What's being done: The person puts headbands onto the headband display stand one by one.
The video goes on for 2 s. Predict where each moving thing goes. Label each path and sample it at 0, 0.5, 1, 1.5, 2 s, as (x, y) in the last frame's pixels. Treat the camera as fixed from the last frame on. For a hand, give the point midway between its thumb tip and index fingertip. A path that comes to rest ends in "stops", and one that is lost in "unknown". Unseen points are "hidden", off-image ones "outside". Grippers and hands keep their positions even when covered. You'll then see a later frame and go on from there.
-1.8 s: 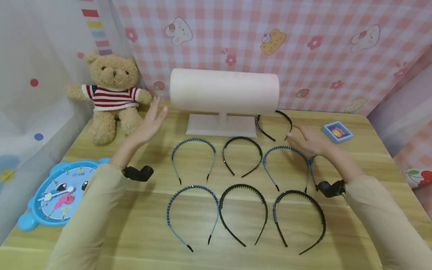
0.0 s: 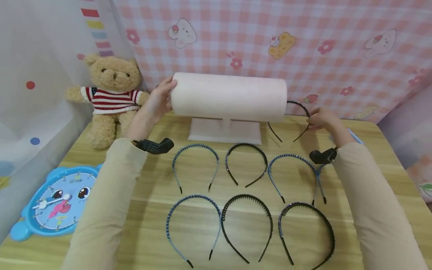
black headband with blue rhinestones: (294, 102) (304, 88) (291, 90) (281, 87) (276, 90)
right hand: (300, 120) (297, 108) (283, 110) (283, 100) (274, 96)

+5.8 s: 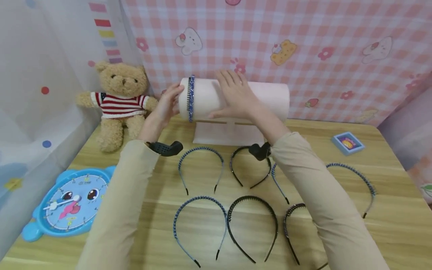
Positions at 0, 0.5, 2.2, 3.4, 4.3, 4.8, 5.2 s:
blue toothed headband: (349, 167) hidden (347, 133) (286, 96) (280, 98) (259, 97) (233, 97)
right hand: (211, 95) (275, 107) (359, 143) (283, 99) (270, 101) (250, 100) (227, 98)

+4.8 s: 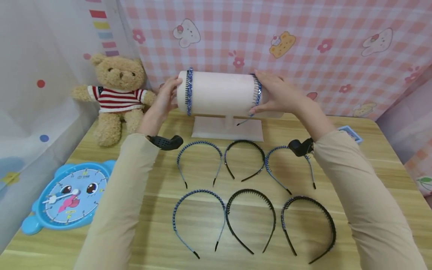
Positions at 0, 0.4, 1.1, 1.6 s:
blue toothed headband: (258, 92) (232, 91) (206, 91) (203, 91)
right hand: (249, 94) (226, 92) (200, 91) (212, 87)

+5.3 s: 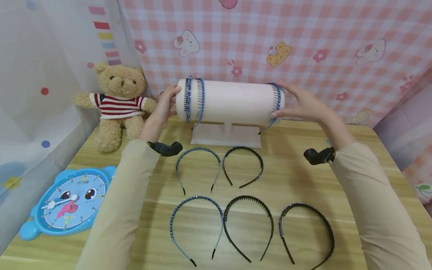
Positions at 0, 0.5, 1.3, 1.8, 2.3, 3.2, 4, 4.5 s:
blue toothed headband: (277, 99) (257, 99) (220, 98) (214, 99) stops
black headband with blue rhinestones: (243, 148) (243, 148) (243, 148) (243, 148) (243, 148) (251, 149) (295, 108) (286, 99)
right hand: (271, 100) (251, 101) (216, 97) (217, 94) (269, 101) (262, 154) (290, 111) (283, 98)

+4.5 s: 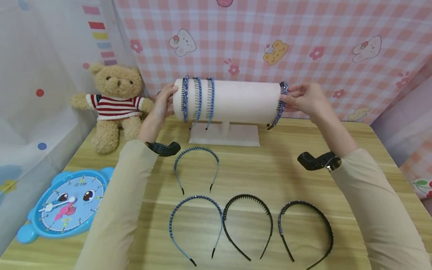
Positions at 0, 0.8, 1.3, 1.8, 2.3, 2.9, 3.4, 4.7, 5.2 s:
black headband with blue rhinestones: (283, 97) (276, 99) (261, 98) (242, 98) (226, 99) stops
blue toothed headband: (196, 148) (196, 148) (196, 148) (196, 148) (196, 148) (196, 148) (196, 148) (269, 132) (294, 106)
right hand: (280, 96) (272, 95) (259, 96) (240, 96) (224, 95) (228, 96) (212, 148) (276, 135) (290, 111)

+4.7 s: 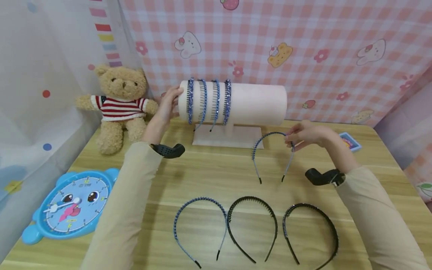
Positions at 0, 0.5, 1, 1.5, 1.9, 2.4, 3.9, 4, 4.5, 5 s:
blue toothed headband: (273, 133) (299, 108) (287, 99) (279, 99) (271, 100) (249, 101) (241, 102) stops
black toothed headband with rhinestones: (307, 205) (307, 205) (307, 205) (307, 205) (307, 205) (307, 205) (307, 205) (307, 205) (309, 192) (308, 156)
right hand: (280, 137) (294, 113) (281, 103) (278, 95) (261, 101) (242, 100) (294, 177) (296, 187) (304, 191) (307, 158)

